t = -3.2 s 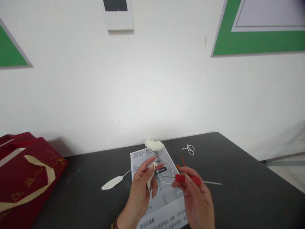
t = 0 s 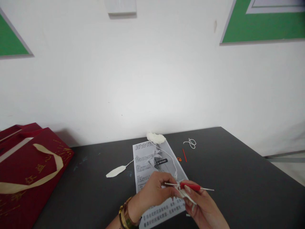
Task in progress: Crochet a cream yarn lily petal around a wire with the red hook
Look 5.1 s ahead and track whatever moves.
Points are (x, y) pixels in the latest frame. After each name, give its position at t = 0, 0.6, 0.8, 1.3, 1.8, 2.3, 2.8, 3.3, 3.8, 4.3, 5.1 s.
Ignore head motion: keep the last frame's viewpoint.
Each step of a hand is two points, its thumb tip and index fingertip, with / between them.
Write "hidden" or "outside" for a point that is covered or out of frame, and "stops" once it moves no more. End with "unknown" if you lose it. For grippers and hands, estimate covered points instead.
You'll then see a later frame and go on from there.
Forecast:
red-handled crochet hook: (190, 186) (204, 182) (207, 179) (193, 176) (191, 179) (190, 181) (189, 181) (192, 181) (197, 181) (195, 187) (185, 151)
cream crocheted petal on a wire: (186, 195) (197, 188) (196, 183) (183, 182) (182, 184) (180, 186) (180, 186) (183, 186) (184, 181) (182, 186) (170, 167)
left hand: (183, 194)/(179, 192) (146, 163)/(149, 166) (136, 154)/(136, 162) (153, 153)/(156, 152) (146, 155)/(148, 152) (141, 156)/(143, 151) (150, 157)/(154, 146) (164, 178)/(156, 184) (170, 179)/(170, 165) (181, 176)/(162, 156) (172, 152)/(161, 135)
right hand: (185, 187)/(183, 183) (197, 183)/(194, 178) (199, 179)/(196, 174) (184, 177)/(182, 172) (184, 179)/(182, 173) (183, 181)/(180, 174) (183, 181)/(180, 175) (187, 181)/(183, 176) (189, 180)/(188, 173) (185, 184)/(185, 176) (185, 150)/(180, 148)

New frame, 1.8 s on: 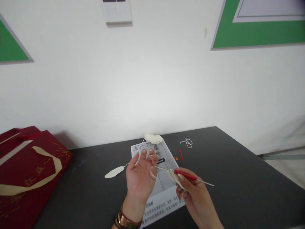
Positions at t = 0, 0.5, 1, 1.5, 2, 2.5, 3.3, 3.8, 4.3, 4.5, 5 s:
red-handled crochet hook: (185, 175) (184, 178) (183, 177) (186, 177) (190, 177) (188, 182) (179, 150) (171, 147) (172, 150) (173, 150) (176, 149)
cream crocheted petal on a wire: (177, 180) (174, 182) (175, 182) (177, 182) (178, 177) (176, 182) (165, 165) (160, 161) (160, 163) (160, 163) (161, 165)
left hand: (143, 154)/(145, 151) (138, 155)/(140, 151) (146, 155)/(150, 146) (160, 175)/(152, 181) (165, 175)/(166, 163) (175, 173)/(159, 155) (167, 151)/(157, 135) (159, 150)/(152, 139) (158, 151)/(151, 141) (160, 152)/(151, 141) (160, 153)/(152, 142)
right hand: (179, 175)/(177, 170) (177, 177)/(175, 171) (177, 177)/(175, 172) (181, 177)/(178, 173) (183, 176)/(182, 170) (179, 180)/(179, 173) (179, 148)/(175, 147) (170, 145)/(168, 144) (169, 149)/(168, 147) (170, 150)/(169, 147) (175, 147)/(173, 147)

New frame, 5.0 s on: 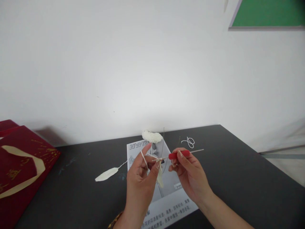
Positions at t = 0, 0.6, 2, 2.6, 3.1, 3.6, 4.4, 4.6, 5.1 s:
red-handled crochet hook: (179, 155) (186, 155) (177, 157) (181, 158) (182, 157) (184, 155) (201, 156) (201, 161) (200, 166)
right hand: (178, 153)/(176, 153) (185, 153)/(184, 155) (175, 157)/(172, 157) (177, 158)/(176, 160) (180, 155)/(178, 158) (182, 151)/(180, 157) (195, 155)/(192, 154) (201, 159)/(204, 139) (197, 160)/(182, 156)

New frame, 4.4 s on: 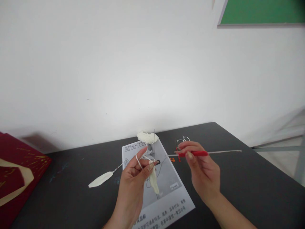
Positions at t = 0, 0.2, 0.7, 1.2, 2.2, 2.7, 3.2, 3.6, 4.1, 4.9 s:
red-handled crochet hook: (193, 154) (193, 159) (192, 164) (186, 153) (173, 157) (168, 159) (168, 159) (168, 160) (170, 162) (170, 179)
cream crocheted petal on a wire: (153, 179) (153, 177) (153, 176) (153, 178) (157, 181) (159, 178) (162, 179) (162, 174) (164, 176) (156, 174)
left hand: (152, 163)/(145, 149) (150, 160)/(143, 147) (150, 161)/(142, 148) (150, 161)/(142, 147) (154, 164)/(146, 149) (154, 162)/(144, 147) (152, 162)/(142, 147) (152, 163)/(139, 148) (153, 167)/(142, 149) (153, 166)/(142, 151)
right hand: (188, 154)/(184, 152) (193, 157)/(195, 137) (189, 158)/(175, 156) (185, 149)/(182, 155) (173, 155)/(170, 156) (171, 155)/(167, 157) (171, 155)/(166, 158) (171, 156)/(166, 157) (169, 161)/(166, 158) (160, 180)/(161, 176)

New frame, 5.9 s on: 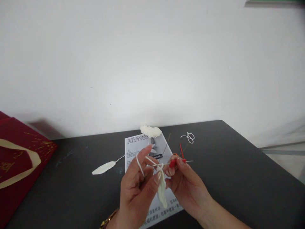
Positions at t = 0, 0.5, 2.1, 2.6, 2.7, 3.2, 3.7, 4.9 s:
red-handled crochet hook: (176, 163) (187, 162) hidden (198, 167) (198, 168) (201, 176) hidden (200, 186)
cream crocheted petal on a wire: (162, 188) (159, 194) (159, 175) (157, 181) (157, 181) (157, 179) (158, 177) (160, 176)
left hand: (157, 173)/(150, 148) (158, 173)/(150, 147) (157, 170)/(159, 151) (156, 167)/(151, 148) (156, 167)/(151, 148) (159, 164)/(153, 146) (160, 163)/(154, 146) (162, 162)/(151, 142)
right hand: (178, 158)/(171, 161) (184, 157)/(180, 162) unknown

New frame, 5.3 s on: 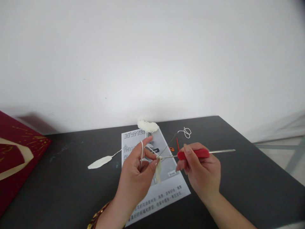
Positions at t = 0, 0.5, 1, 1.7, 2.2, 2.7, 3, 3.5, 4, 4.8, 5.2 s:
red-handled crochet hook: (193, 154) (192, 150) (180, 153) (181, 157) (182, 152) (187, 151) (192, 155) (185, 157) (181, 155) (181, 152) (191, 149)
cream crocheted petal on a wire: (158, 172) (165, 185) (162, 166) (169, 165) (173, 167) (177, 164) (177, 162) (171, 163) (172, 170) (174, 183) (171, 183)
left hand: (160, 158)/(151, 138) (169, 173)/(166, 149) (159, 152)/(149, 137) (167, 152)/(156, 136) (170, 150)/(150, 128) (172, 154)/(171, 139) (170, 149)/(171, 141) (171, 154)/(162, 139) (168, 156)/(147, 129) (172, 165)/(156, 134) (172, 167)/(156, 136)
right hand: (185, 149)/(182, 154) (184, 138)/(186, 153) (173, 152)/(171, 149) (169, 158)/(172, 152) (170, 154)/(171, 149) (175, 153)/(176, 149) (176, 155)/(180, 151) (175, 155)/(173, 150) (177, 153)/(172, 150) (181, 144)/(177, 154) (192, 144)/(186, 155)

